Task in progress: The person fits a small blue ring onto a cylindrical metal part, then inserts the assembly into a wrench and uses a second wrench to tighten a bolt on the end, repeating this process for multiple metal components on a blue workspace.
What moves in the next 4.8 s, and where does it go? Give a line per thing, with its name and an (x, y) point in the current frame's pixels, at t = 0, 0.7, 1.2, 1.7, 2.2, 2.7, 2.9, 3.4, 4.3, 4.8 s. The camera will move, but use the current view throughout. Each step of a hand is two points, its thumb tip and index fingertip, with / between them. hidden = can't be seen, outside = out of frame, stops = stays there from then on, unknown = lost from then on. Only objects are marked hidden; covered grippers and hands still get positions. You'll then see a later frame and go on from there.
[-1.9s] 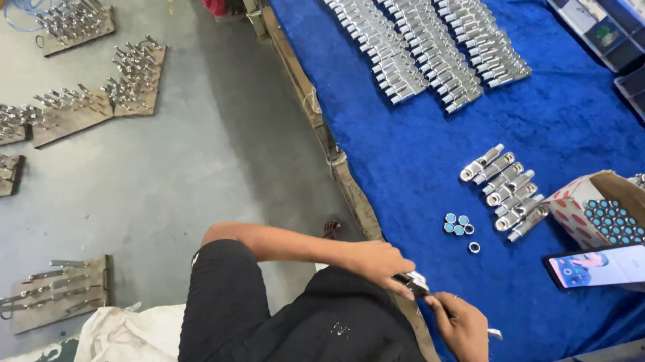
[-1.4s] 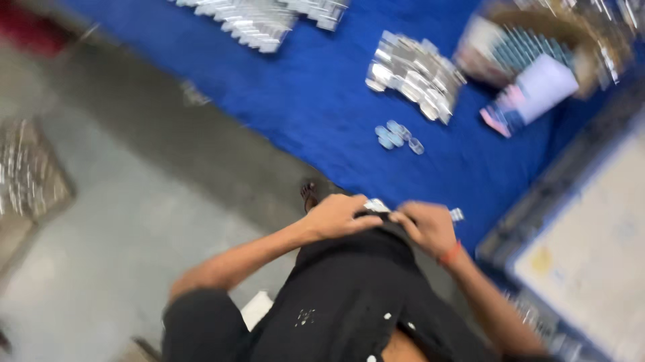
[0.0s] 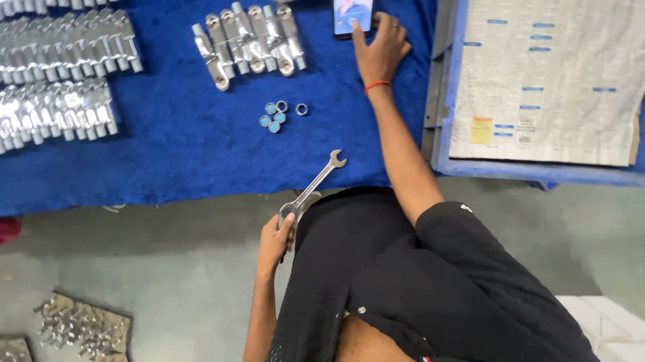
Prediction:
double open-ended wrench: (314, 184) (314, 184) (309, 184) (307, 182) (300, 169) (273, 146) (294, 169) (299, 154) stops
black smartphone: (353, 16) (353, 16) (353, 16) (353, 16) (353, 16) (353, 16) (353, 16) (353, 16) (353, 16) (411, 39)
chrome tap spout: (285, 223) (285, 218) (274, 213) (267, 212) (253, 184) (202, 149) (156, 153) (155, 157) (152, 106) (152, 106)
left hand: (291, 215)/(291, 228) (288, 212)/(288, 223) (280, 209)/(278, 222) (278, 207)/(274, 220) (277, 188)/(263, 193) (254, 155)/(254, 154) (220, 153)/(219, 146) (199, 143)/(194, 123) (229, 184)/(233, 168) (296, 167)/(301, 152)
right hand: (355, 24)/(376, 17) (357, 29)/(377, 26) (354, 32)/(380, 26) (356, 33)/(382, 26) (294, 176)/(295, 160) (272, 158)/(268, 153) (280, 160)/(285, 167) (208, 166)/(211, 140) (367, 69)/(374, 55) (419, 53)/(438, 40)

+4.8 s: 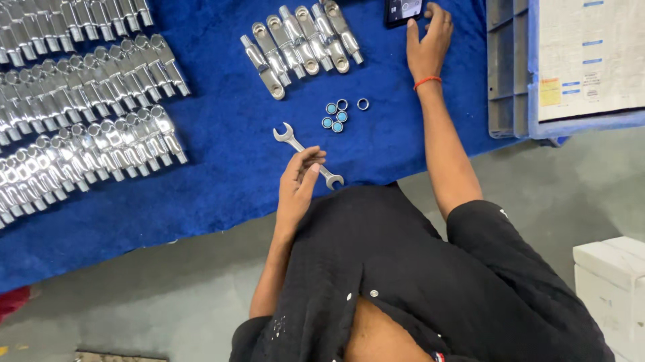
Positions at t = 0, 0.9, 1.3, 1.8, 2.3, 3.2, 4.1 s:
black smartphone: (405, 10) outside outside (348, 6) stops
chrome tap spout: (345, 33) (345, 33) (345, 33) (300, 44) (222, 199) (245, 152) (238, 145)
left hand: (315, 167)/(316, 150) (278, 174)/(278, 160) (284, 161)/(284, 147) (292, 144)/(293, 123) (245, 180)/(250, 182) (291, 141)/(296, 128) (299, 151)/(286, 116)
right hand: (411, 24)/(429, 7) outside (435, 1)/outside (333, 26)/(339, 23) (346, 13)/outside (300, 131)/(295, 110) (306, 117)/(306, 109)

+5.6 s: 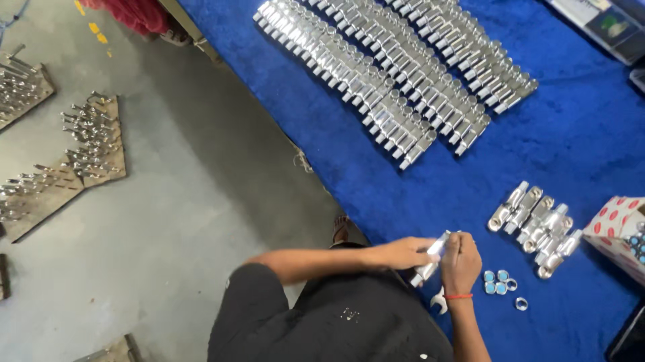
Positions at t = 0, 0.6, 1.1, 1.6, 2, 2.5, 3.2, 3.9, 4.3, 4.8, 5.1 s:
double open-ended wrench: (440, 298) (440, 298) (498, 174) (521, 207) (545, 203) (496, 192) (613, 219) (511, 191) (470, 202) (551, 209) (604, 215)
chrome tap spout: (431, 258) (442, 219) (459, 179) (513, 172) (533, 175) (562, 170) (593, 180) (583, 192) (449, 185) (462, 148) (592, 127)
small blue aerator ring: hidden hidden (429, 171) (455, 185) (450, 200) (473, 173) (488, 200) (488, 195) (413, 155) hidden hidden
left hand: (441, 261)/(447, 252) (416, 227)/(448, 221) (414, 187)/(424, 187) (430, 194)/(429, 198) (425, 195)/(425, 188) (465, 183)/(457, 176) (457, 194)/(465, 184) (480, 198)/(491, 185) (419, 173)/(421, 171) (380, 191)/(385, 177) (392, 211)/(400, 200)
right hand: (455, 235)/(451, 242) (462, 216)/(444, 221) (457, 191)/(467, 179) (469, 214)/(467, 218) (480, 219)/(497, 226) (449, 198)/(431, 195) (521, 220)/(534, 219) (477, 195)/(475, 194) (438, 196)/(460, 184) (422, 146)/(442, 142) (533, 190)/(532, 185)

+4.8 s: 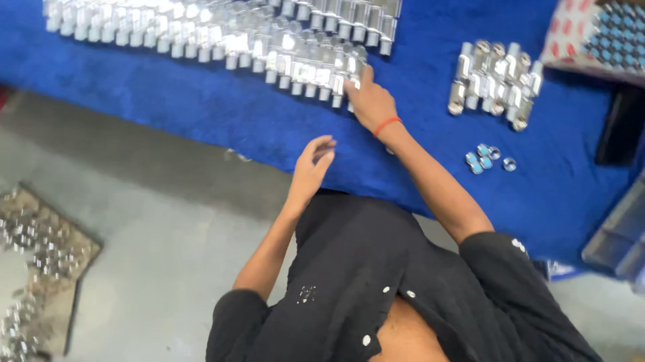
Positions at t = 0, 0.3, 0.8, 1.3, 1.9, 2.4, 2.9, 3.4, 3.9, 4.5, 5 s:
double open-ended wrench: (461, 91) (518, 63) stops
chrome tap spout: (356, 77) outside stops
chrome tap spout: (527, 96) (527, 96) (540, 36) (437, 129) (406, 117) (495, 88) (532, 104) (552, 108) (564, 101) (580, 81) (517, 82)
small blue aerator ring: hidden hidden hidden hidden hidden (479, 110) (490, 109) (499, 111) (489, 105) (491, 103) (462, 111)
left hand: (330, 154)/(328, 138) (351, 165)/(353, 151) (406, 118)/(422, 125) (402, 144)/(414, 142) (382, 138)/(386, 134) (474, 117)/(461, 112) (465, 102)/(477, 124) (478, 113)/(487, 125) (483, 110)/(489, 116) (484, 117)/(483, 87) (451, 121)/(469, 89)
right hand: (344, 88)/(361, 71) (466, 67)/(463, 63) (467, 71)/(473, 56) unknown

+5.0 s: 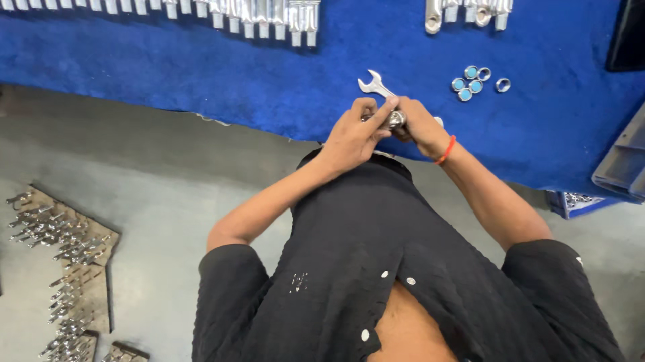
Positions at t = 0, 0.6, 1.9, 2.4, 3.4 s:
double open-ended wrench: (395, 101) (395, 101) (388, 88) (398, 90) (421, 101)
chrome tap spout: (385, 120) (369, 127) (336, 132) (360, 107) (347, 105)
small blue aerator ring: (398, 120) (374, 97) (340, 106) (368, 95) (354, 96)
left hand: (386, 132)/(394, 99) (357, 107)/(380, 107) (326, 112)/(344, 107) (359, 122)/(355, 88) (340, 106)/(353, 91)
right hand: (395, 97)/(394, 120) (390, 108)/(397, 90) (376, 102)/(383, 77) (368, 95)/(374, 83) (399, 110)/(400, 104)

